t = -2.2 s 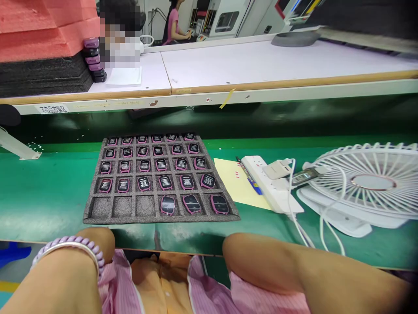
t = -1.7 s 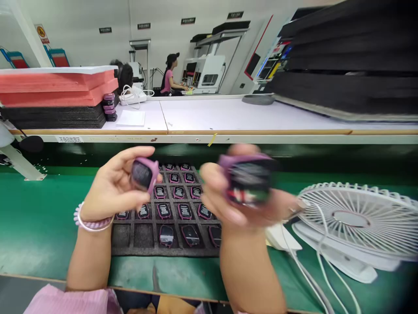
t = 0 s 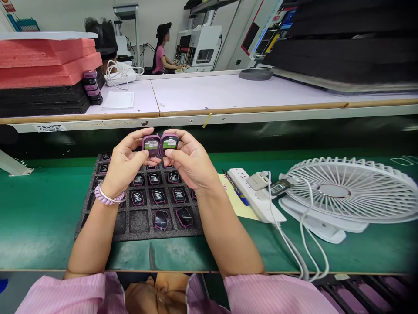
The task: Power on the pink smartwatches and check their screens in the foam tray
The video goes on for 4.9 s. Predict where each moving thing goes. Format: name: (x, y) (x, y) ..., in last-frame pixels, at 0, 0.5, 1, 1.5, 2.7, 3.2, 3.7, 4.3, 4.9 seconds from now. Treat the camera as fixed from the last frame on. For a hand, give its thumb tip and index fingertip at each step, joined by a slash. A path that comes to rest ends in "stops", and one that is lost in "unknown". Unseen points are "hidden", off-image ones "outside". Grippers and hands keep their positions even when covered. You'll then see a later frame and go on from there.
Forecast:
pink smartwatch: (152, 146) (150, 142) (144, 123) (139, 44) (142, 175) (143, 179) stops
pink smartwatch: (170, 145) (167, 142) (161, 124) (174, 40) (160, 175) (159, 179) (159, 179) (159, 182) (167, 181)
left hand: (150, 152)/(153, 130) (148, 152)/(150, 123) (142, 134)/(144, 104) (154, 68)/(141, 3) (152, 180)/(145, 160) (147, 184)/(144, 164) (149, 192)/(144, 165) (149, 178)/(140, 171) (143, 179)/(139, 168)
right hand: (163, 152)/(166, 134) (171, 137)/(164, 130) (168, 111)/(160, 111) (170, 71)/(164, 19) (160, 181)/(155, 162) (156, 184)/(155, 167) (160, 191)/(156, 166) (161, 194)/(155, 170) (168, 193)/(163, 171)

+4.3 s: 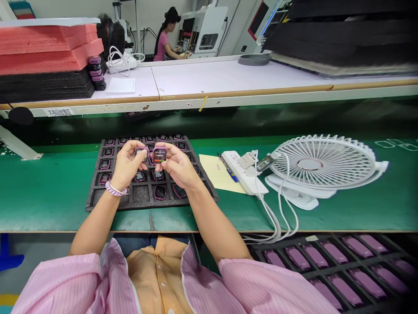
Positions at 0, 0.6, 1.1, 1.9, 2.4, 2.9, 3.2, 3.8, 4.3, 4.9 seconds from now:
pink smartwatch: (142, 154) (142, 154) (144, 154) (133, 132) (132, 154) (131, 169) (130, 175) (103, 192) (101, 197) (102, 197)
pink smartwatch: (159, 155) (166, 155) (166, 156) (175, 135) (176, 140) (177, 145) (148, 173) (125, 189) (122, 197) (122, 197)
left hand: (150, 151)/(142, 148) (145, 154)/(142, 146) (146, 158)/(144, 146) (127, 135)/(128, 119) unknown
right hand: (161, 164)/(155, 146) (167, 165)/(163, 148) (166, 165)/(162, 148) (188, 124)/(175, 124) unknown

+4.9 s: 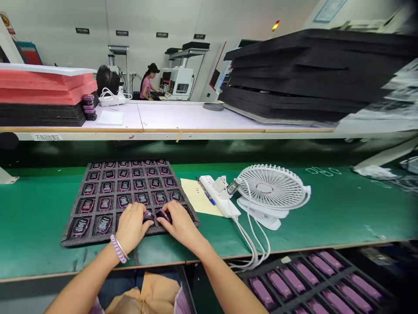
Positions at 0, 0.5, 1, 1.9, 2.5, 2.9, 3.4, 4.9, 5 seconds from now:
pink smartwatch: (148, 217) (125, 179) (124, 186) (125, 186) stops
pink smartwatch: (163, 216) (147, 189) (135, 186) (137, 185) stops
left hand: (148, 220)/(145, 215) (135, 181)/(131, 175) (130, 191)/(129, 180) (131, 191)/(129, 179) (131, 190)/(131, 179) (132, 190)/(131, 180) (132, 190)/(131, 180) (134, 188)/(130, 178) (134, 186)/(129, 176)
right hand: (160, 218)/(160, 214) (147, 187)/(143, 184) (138, 188)/(135, 180) (140, 188)/(137, 180) (142, 188)/(138, 180) (142, 188)/(138, 180) (142, 188)/(138, 180) (142, 186)/(138, 177) (143, 184)/(139, 176)

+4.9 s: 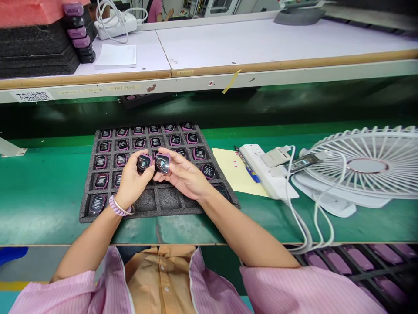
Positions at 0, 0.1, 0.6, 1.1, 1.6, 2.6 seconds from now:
pink smartwatch: (143, 163) (145, 161) (149, 161) (151, 164) (150, 164) (154, 165)

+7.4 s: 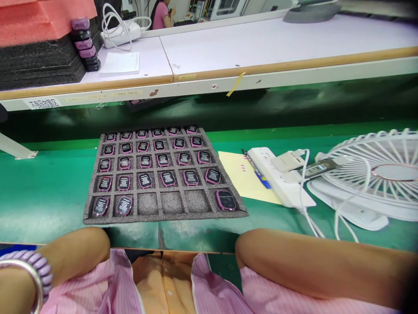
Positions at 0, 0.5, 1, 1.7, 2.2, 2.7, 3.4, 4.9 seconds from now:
pink smartwatch: hidden hidden (121, 111) (158, 116) (161, 120) (158, 121) (139, 20) (170, 124)
pink smartwatch: hidden hidden (245, 112) (185, 116) (187, 116) (183, 121) (210, 2) (239, 127)

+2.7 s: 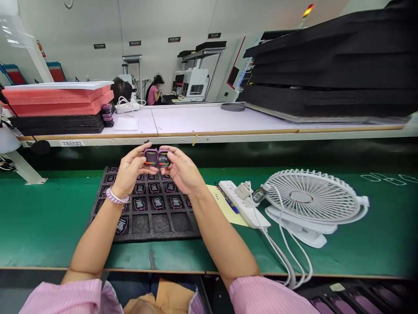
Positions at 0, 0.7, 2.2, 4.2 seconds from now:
pink smartwatch: (151, 158) (145, 127) (154, 158) hidden
pink smartwatch: (164, 159) (165, 127) (176, 160) hidden
left hand: (147, 157)/(151, 144) (158, 138)/(147, 109) (168, 172)/(158, 140) (111, 237)/(103, 234)
right hand: (165, 152)/(161, 148) (161, 140)/(162, 115) (175, 173)/(171, 148) (212, 277)/(193, 242)

